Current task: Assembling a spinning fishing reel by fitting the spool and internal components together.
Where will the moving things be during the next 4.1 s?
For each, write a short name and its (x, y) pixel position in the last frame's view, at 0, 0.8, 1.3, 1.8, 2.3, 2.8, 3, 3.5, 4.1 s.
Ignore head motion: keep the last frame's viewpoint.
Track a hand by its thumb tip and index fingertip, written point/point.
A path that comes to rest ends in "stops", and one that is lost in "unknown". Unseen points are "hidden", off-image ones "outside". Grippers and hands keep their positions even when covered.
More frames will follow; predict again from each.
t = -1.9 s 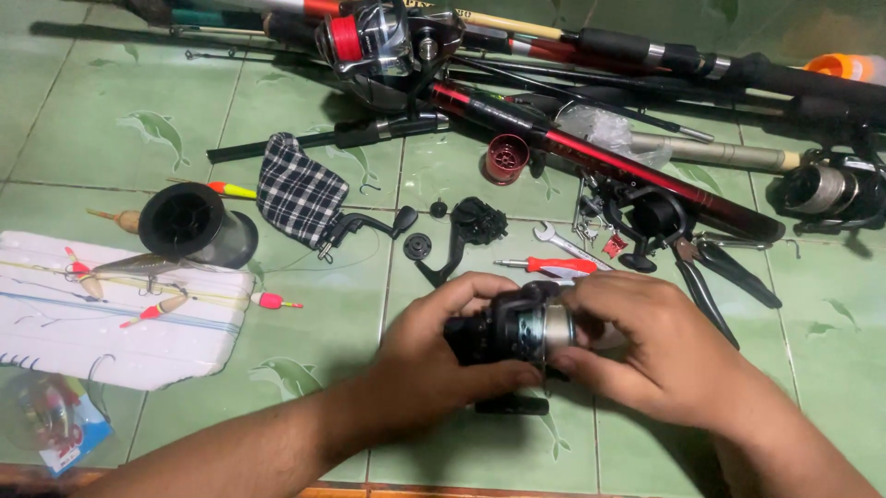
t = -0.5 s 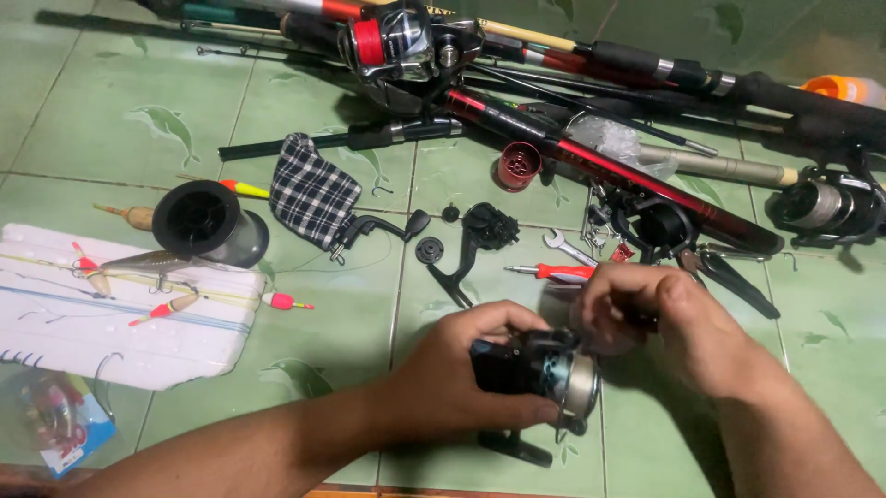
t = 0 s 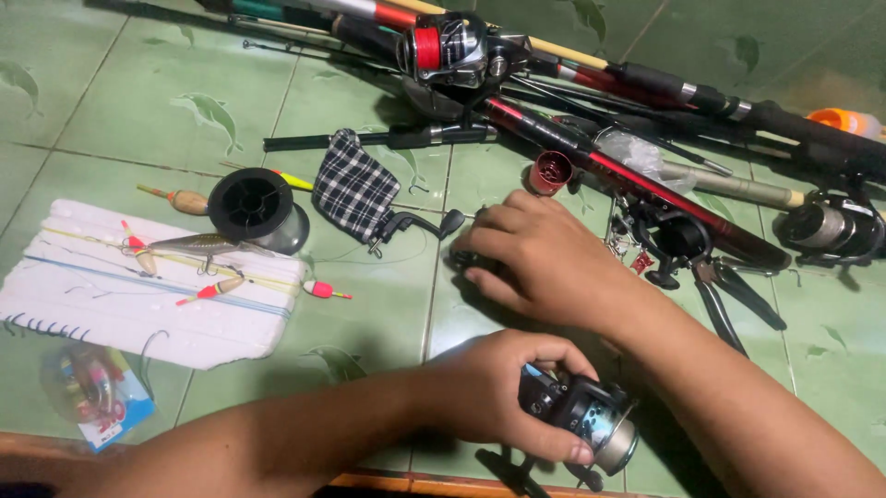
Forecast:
black and teal spinning reel: (576, 418) (537, 329) (540, 319) (532, 317) (539, 323) (535, 317) stops
round black drag knob: (461, 256) (648, 228) (617, 304) (618, 296) (610, 311) (610, 307) (608, 303) (604, 298) (600, 302)
left hand: (564, 456)/(586, 393) (533, 341)/(553, 294) (544, 331)/(552, 288) (530, 327)/(540, 284) (532, 327)/(550, 300) (534, 327)/(548, 291) (541, 329)/(550, 288) (551, 339)/(541, 281) (546, 349)/(532, 277)
right hand: (475, 276)/(459, 250) (650, 244)/(667, 217) (619, 326)/(642, 279) (620, 326)/(642, 314) (610, 341)/(638, 329) (603, 338)/(629, 325) (599, 337)/(625, 323) (607, 326)/(623, 310) (621, 333)/(606, 304)

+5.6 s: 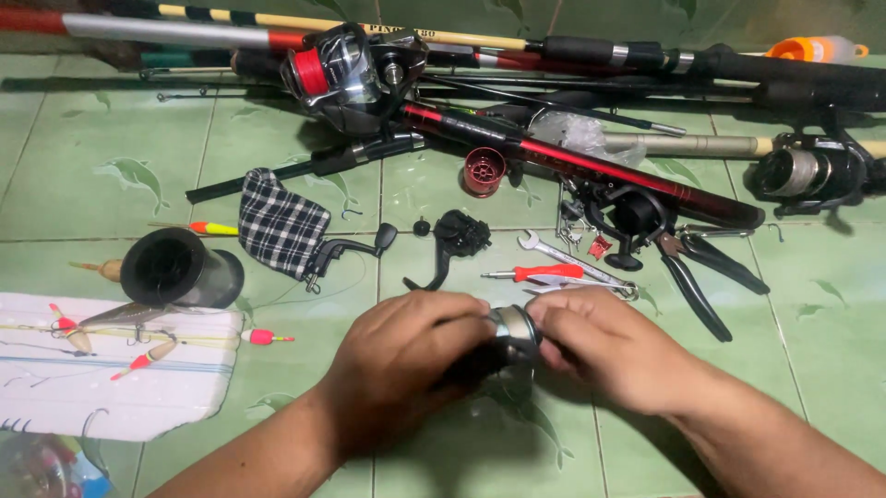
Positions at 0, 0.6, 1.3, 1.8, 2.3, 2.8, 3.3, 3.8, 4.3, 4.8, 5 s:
black and teal spinning reel: (493, 343) (471, 334) (478, 354) (471, 341) (474, 337) (473, 334) (471, 326) (473, 322) (464, 321) (481, 268) (483, 263)
round black drag knob: (536, 333) (531, 327) (542, 336) (534, 335) (536, 331) (534, 329) (533, 320) (531, 316) (519, 315) (536, 265) (538, 259)
left hand: (495, 362)/(493, 326) (490, 373)/(470, 303) (496, 386)/(484, 324) (489, 380)/(470, 307) (488, 376)/(479, 296) (487, 374)/(478, 295) (485, 367)/(474, 291) (489, 368)/(473, 295) (479, 361)/(466, 287) (491, 300)/(479, 239) (505, 294)/(482, 229)
right hand: (543, 320)/(551, 363) (540, 322)/(544, 344) (542, 316)/(557, 365) (544, 331)/(554, 354) (539, 337)/(543, 333) (532, 343)/(542, 329) (539, 333)/(531, 311) (542, 317)/(546, 322) (529, 319)/(545, 326) (545, 270)/(536, 261) (547, 249)/(533, 264)

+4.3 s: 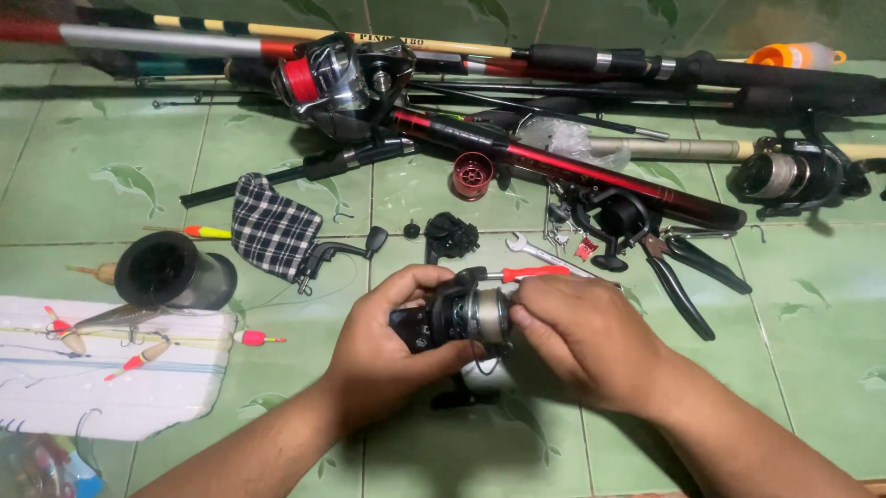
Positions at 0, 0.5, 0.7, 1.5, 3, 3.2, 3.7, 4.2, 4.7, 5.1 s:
black and teal spinning reel: (457, 320) (473, 267) (475, 263) (484, 283) (482, 232) (470, 224) (526, 202) stops
round black drag knob: (509, 314) (526, 265) (528, 259) (538, 279) (513, 204) (494, 189) (541, 168) (552, 169) stops
black reel crank handle: (347, 249) (347, 249) (347, 249) (347, 249) (347, 249) (347, 249) (347, 249) (361, 239) (376, 217) (390, 223)
left hand: (470, 358)/(459, 287) (482, 299)/(471, 239) (496, 293)/(474, 230) (503, 320)/(488, 258) (468, 255)/(468, 205) (465, 256)/(460, 196) (353, 200)/(351, 174) (360, 264)/(351, 246) (359, 233)/(360, 216) (364, 246)/(386, 228)
right hand: (519, 317)/(535, 325) (534, 270)/(526, 261) (536, 249)/(524, 264) (545, 272)/(545, 304) (558, 273)/(528, 241) (556, 277)/(528, 274) (615, 243)/(607, 285) (622, 227)/(627, 276) (622, 224)/(630, 269) (614, 226)/(624, 273)

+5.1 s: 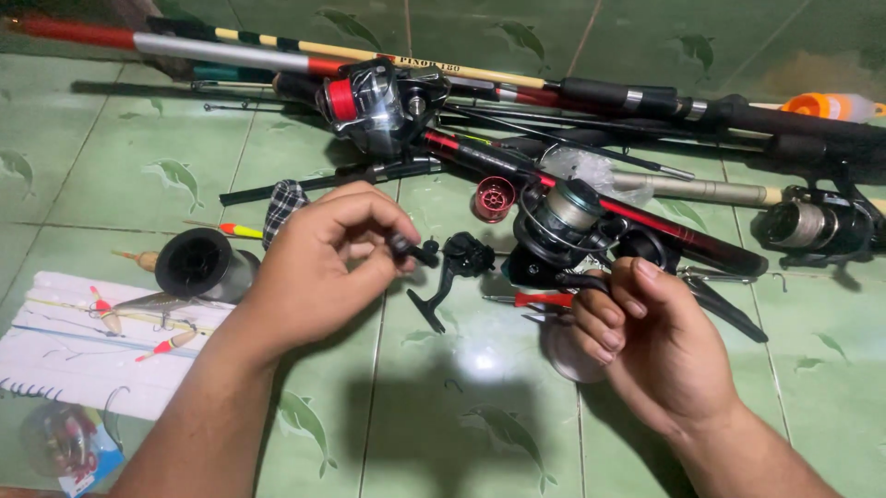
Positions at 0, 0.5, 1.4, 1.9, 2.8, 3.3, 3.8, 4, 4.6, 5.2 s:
black and teal spinning reel: (556, 234) (548, 237) (547, 238) (552, 245) (551, 243) (551, 244) (538, 256) (519, 270) (556, 231) (556, 221)
round black drag knob: (581, 196) (572, 202) (567, 204) (576, 216) (568, 221) (570, 225) (545, 238) (521, 260) (570, 215) (568, 203)
black reel crank handle: (413, 252) (472, 305) (475, 300) (479, 309) (494, 291) (491, 322) (484, 330) (481, 334) (504, 291) (499, 283)
left hand: (387, 261)/(409, 245) (431, 298)/(449, 280) (436, 291)/(447, 285) (443, 302)/(460, 300) (492, 307)/(486, 318) (493, 299)/(508, 340) (467, 279)/(494, 325) (474, 296)/(497, 331) (512, 340)/(520, 324) (503, 346)/(481, 295)
right hand: (642, 262)/(648, 311) (632, 270)/(638, 314) (625, 270)/(636, 317) (620, 267)/(640, 319) (598, 281)/(615, 324) (588, 301)/(555, 324) (562, 315)/(564, 360) (543, 333)/(558, 368) (593, 307)/(587, 339) (594, 304)/(577, 324)

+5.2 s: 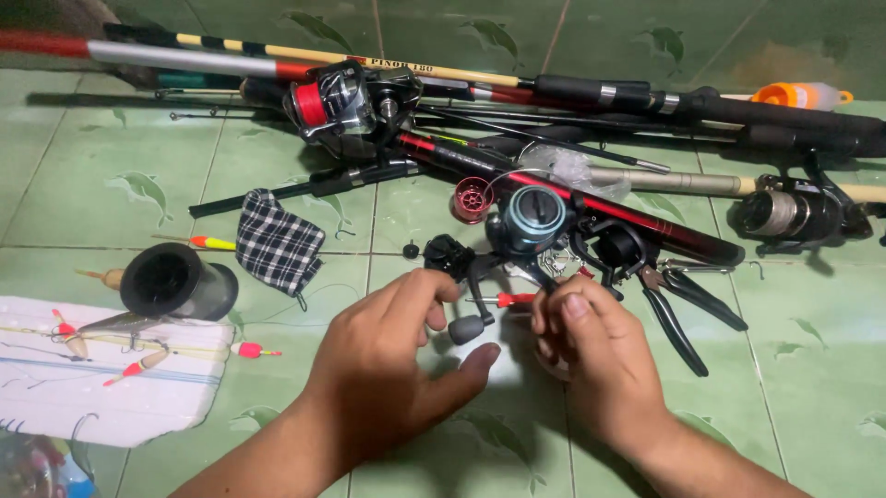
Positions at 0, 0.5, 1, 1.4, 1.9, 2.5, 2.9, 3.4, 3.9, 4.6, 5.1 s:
black and teal spinning reel: (529, 227) (531, 223) (542, 246) (559, 265) (545, 260) (569, 234) (582, 231) (553, 247) (541, 257) (583, 229) (583, 231)
round black drag knob: (539, 209) (538, 205) (548, 230) (572, 248) (554, 242) (577, 216) (594, 210) (566, 226) (550, 239) (595, 210) (595, 212)
black reel crank handle: (475, 289) (475, 276) (483, 287) (464, 287) (479, 292) (499, 287) (494, 278) (472, 281) (466, 286) (502, 280) (494, 279)
left hand: (482, 350)/(458, 302) (465, 321)/(460, 301) (470, 324)/(471, 301) (430, 277)/(433, 255) (454, 303)/(448, 278) (474, 330)/(484, 302) (463, 311)/(466, 287) (431, 280)/(426, 262) (420, 268)/(418, 248) (469, 329)/(475, 308) (460, 316)/(466, 297)
right hand: (569, 305)/(553, 325) (556, 300)/(540, 327) (557, 307)/(558, 361) (530, 382)/(606, 405) (519, 364)/(579, 400) (540, 335)/(595, 369) (553, 329)/(607, 368) (532, 352)/(597, 379) (520, 367)/(589, 390) (553, 327)/(608, 360) (550, 337)/(608, 371)

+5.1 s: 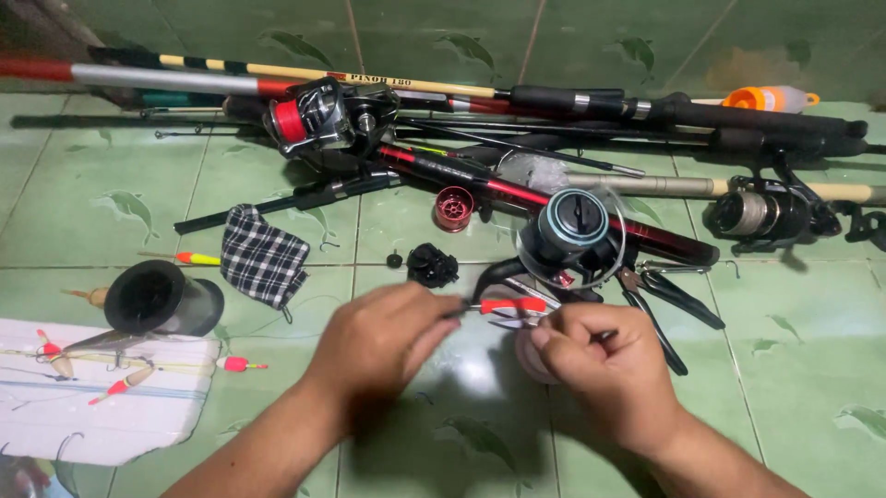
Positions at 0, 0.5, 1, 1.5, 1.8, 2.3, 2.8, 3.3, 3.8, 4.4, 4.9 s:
black and teal spinning reel: (568, 234) (566, 240) (566, 235) (563, 246) (561, 244) (529, 267) (552, 249) (553, 248) (508, 282) (507, 286) (495, 340)
round black drag knob: (579, 216) (575, 221) (573, 215) (575, 227) (572, 226) (533, 250) (559, 232) (562, 228) (515, 267) (514, 270) (490, 318)
black reel crank handle: (482, 284) (487, 287) (495, 294) (471, 282) (470, 283) (457, 296) (481, 308) (477, 293) (451, 362) (450, 369) (469, 443)
left hand: (450, 321)/(455, 302) (456, 332)/(460, 311) (472, 355)/(473, 333) (432, 296)/(429, 276) (432, 298)/(429, 280) (421, 302)/(411, 279) (430, 332)/(400, 282) (439, 328)/(428, 271) (453, 331)/(458, 316) (457, 332)/(462, 321) (499, 391)/(503, 342)
right hand: (539, 339)/(596, 372) (541, 344)/(598, 371) (541, 332)/(596, 363) (531, 361)/(602, 384) (532, 356)/(600, 384) (515, 378)/(580, 400) (535, 354)/(600, 379) (533, 352)/(597, 376) (498, 389)/(559, 412) (494, 399)/(560, 413) (557, 494)/(589, 469)

